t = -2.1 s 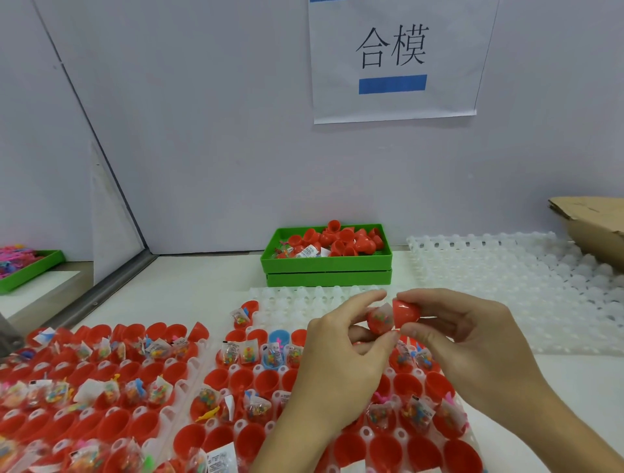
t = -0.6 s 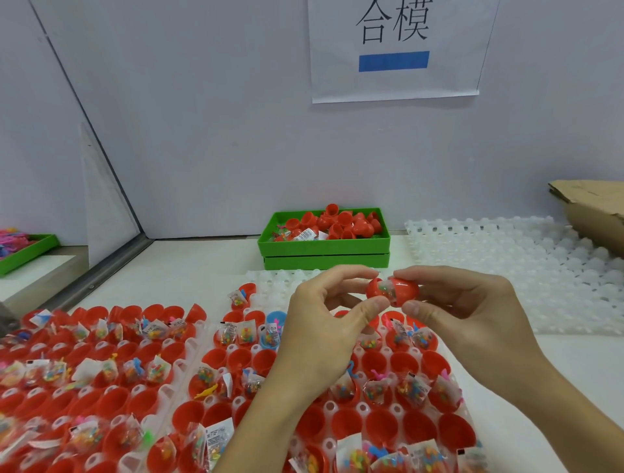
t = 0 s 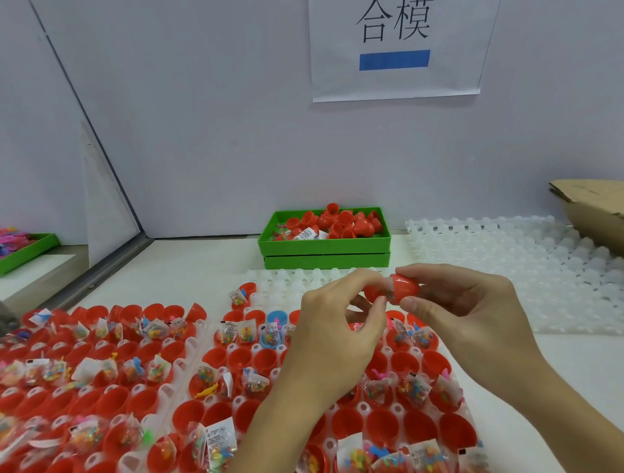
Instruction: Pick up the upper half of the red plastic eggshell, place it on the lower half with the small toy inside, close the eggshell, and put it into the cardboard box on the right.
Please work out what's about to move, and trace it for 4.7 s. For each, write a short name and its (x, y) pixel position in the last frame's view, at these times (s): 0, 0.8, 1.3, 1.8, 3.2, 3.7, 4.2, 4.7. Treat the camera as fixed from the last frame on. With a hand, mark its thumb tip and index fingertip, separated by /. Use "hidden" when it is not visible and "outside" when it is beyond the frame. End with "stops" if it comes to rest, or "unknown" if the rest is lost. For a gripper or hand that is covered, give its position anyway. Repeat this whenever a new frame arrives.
left hand: (385, 296)/(397, 286) (386, 297)/(396, 276) (380, 296)/(393, 282) (381, 288)/(396, 268) (392, 298)/(389, 265) (398, 305)/(400, 267) (390, 311)/(400, 274) (389, 311)/(397, 275)
right hand: (397, 304)/(395, 274) (402, 305)/(397, 271) (396, 308)/(393, 275) (396, 307)/(395, 274) (399, 306)/(396, 274) (399, 304)/(396, 273) (397, 308)/(395, 286) (398, 308)/(391, 286)

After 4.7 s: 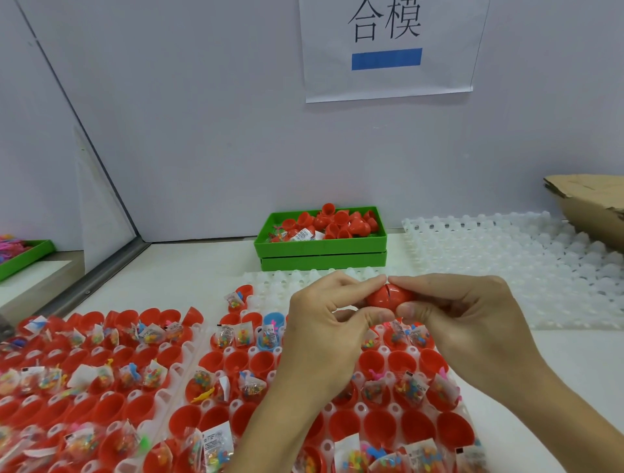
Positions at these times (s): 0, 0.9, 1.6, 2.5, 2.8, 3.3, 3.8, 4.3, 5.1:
red plastic eggshell with toy: (389, 296) (390, 292) (387, 288) (386, 290) (385, 288) (386, 282) (388, 285) (384, 286) (391, 285)
left hand: (385, 310)/(392, 274) (391, 307)/(394, 276) (370, 289)/(393, 268) (354, 299)/(364, 306) (361, 293)/(376, 293) (381, 295)/(389, 263) (385, 292)/(384, 265) (381, 295)/(389, 273) (379, 294)/(388, 264)
right hand: (394, 307)/(385, 286) (398, 300)/(393, 273) (406, 298)/(393, 272) (402, 315)/(394, 274) (392, 312)/(390, 278) (393, 302)/(391, 272) (394, 303)/(390, 272) (391, 306)/(387, 276) (403, 305)/(398, 271)

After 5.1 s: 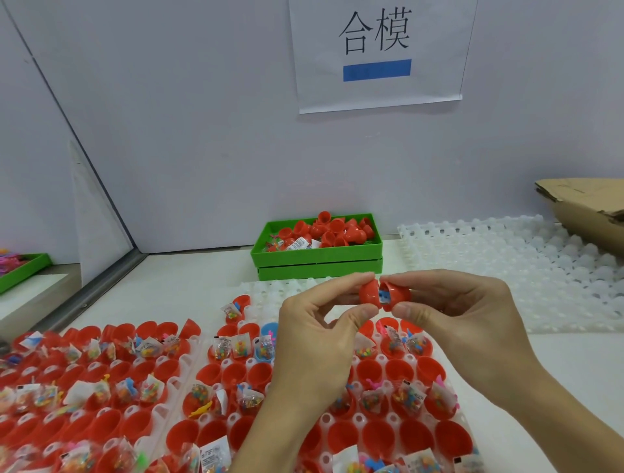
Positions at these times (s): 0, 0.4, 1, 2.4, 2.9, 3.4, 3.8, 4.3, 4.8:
red plastic eggshell with toy: (384, 295) (382, 302) (383, 299) (384, 315) (383, 308) (384, 304) (388, 304) (400, 298) (380, 297)
left hand: (374, 304)/(381, 274) (350, 314)/(383, 284) (375, 310)/(390, 277) (359, 313)/(381, 304) (376, 316)/(385, 290) (403, 311)/(408, 294) (407, 312)/(410, 288) (411, 319)/(407, 279) (405, 309)/(383, 278)
right hand: (396, 314)/(390, 281) (385, 320)/(382, 290) (387, 307)/(383, 283) (393, 318)/(378, 305) (364, 322)/(355, 297) (386, 305)/(360, 294) (388, 307)/(364, 289) (417, 284)/(368, 260) (397, 294)/(378, 282)

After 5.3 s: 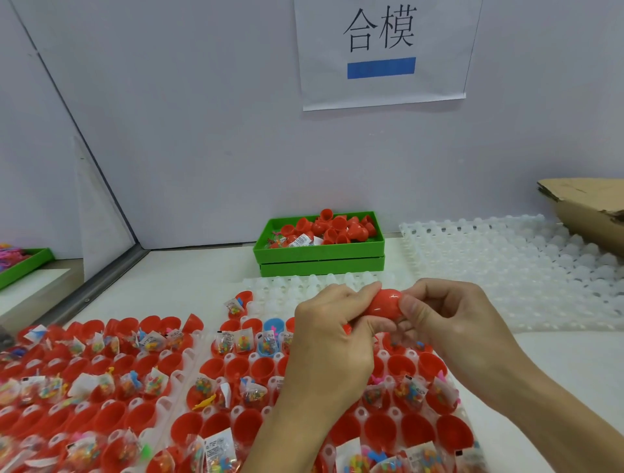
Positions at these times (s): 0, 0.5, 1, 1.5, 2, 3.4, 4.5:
red plastic eggshell with toy: (383, 303) (377, 297) (382, 305) (382, 301) (387, 305) (334, 267) (357, 295)
left hand: (375, 312)/(382, 278) (396, 300)/(393, 287) (401, 320)/(386, 291) (385, 316)/(382, 280) (396, 315)/(393, 289) (332, 258)/(351, 268) (376, 289)/(372, 306)
right hand: (399, 301)/(388, 314) (399, 284)/(371, 307) (370, 307)/(357, 312) (378, 308)/(359, 296) (376, 300)/(359, 312) (407, 286)/(384, 265) (358, 330)/(353, 286)

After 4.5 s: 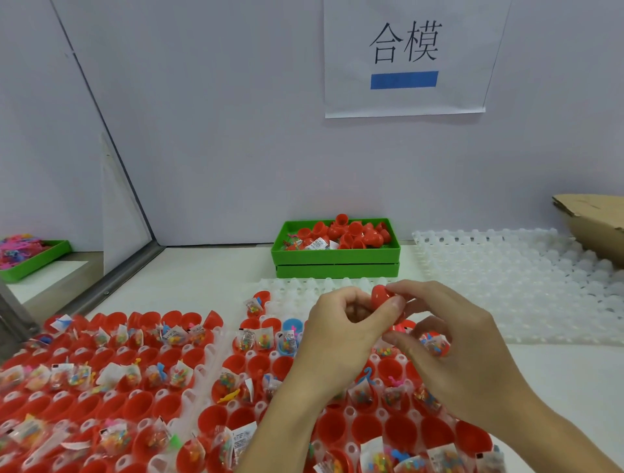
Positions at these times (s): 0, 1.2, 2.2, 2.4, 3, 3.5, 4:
red plastic eggshell with toy: (383, 299) (552, 210) hidden hidden hidden hidden hidden
left hand: (402, 294)/(395, 311) (384, 283)/(394, 291) (383, 300)/(398, 311) (374, 299)/(385, 309) (265, 269)/(235, 258) (264, 308)/(252, 299) (253, 303)/(254, 291)
right hand: (385, 333)/(381, 291) (561, 204)/(536, 213) (515, 255)/(494, 245) (476, 288)/(455, 280) (492, 296)/(473, 284) (487, 303)/(469, 298) (488, 295)/(462, 286)

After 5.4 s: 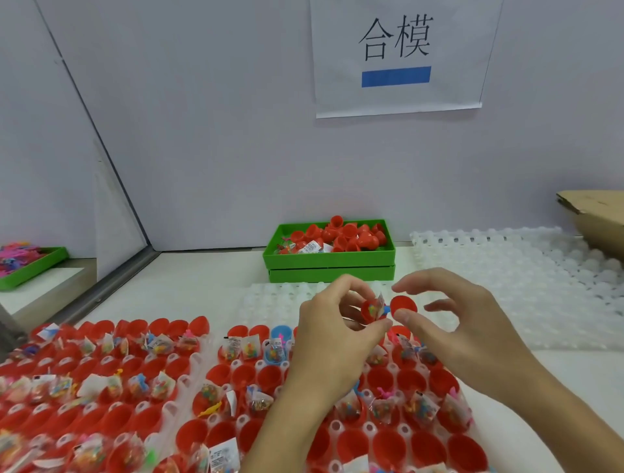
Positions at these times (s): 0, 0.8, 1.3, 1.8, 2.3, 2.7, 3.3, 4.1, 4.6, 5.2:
red plastic eggshell with toy: (389, 309) (410, 305) (415, 305) (412, 306) (399, 302) (388, 301) (393, 295) (391, 292) (386, 296) (396, 291)
left hand: (398, 315)/(385, 303) (404, 311)/(402, 305) (390, 299)/(403, 293) (396, 304)/(400, 301) (388, 298)/(392, 294) (383, 294)/(384, 290) (376, 289)/(376, 288) (381, 289)/(387, 289) (381, 296)/(393, 290) (380, 289)/(391, 273)
right hand: (393, 313)/(391, 291) (400, 301)/(398, 302) (409, 296)/(406, 300) (405, 291)/(400, 302) (404, 304)/(387, 293) (390, 307)/(370, 289) (384, 316)/(386, 258) (401, 301)/(396, 278) (385, 314)/(376, 275) (390, 307)/(388, 270)

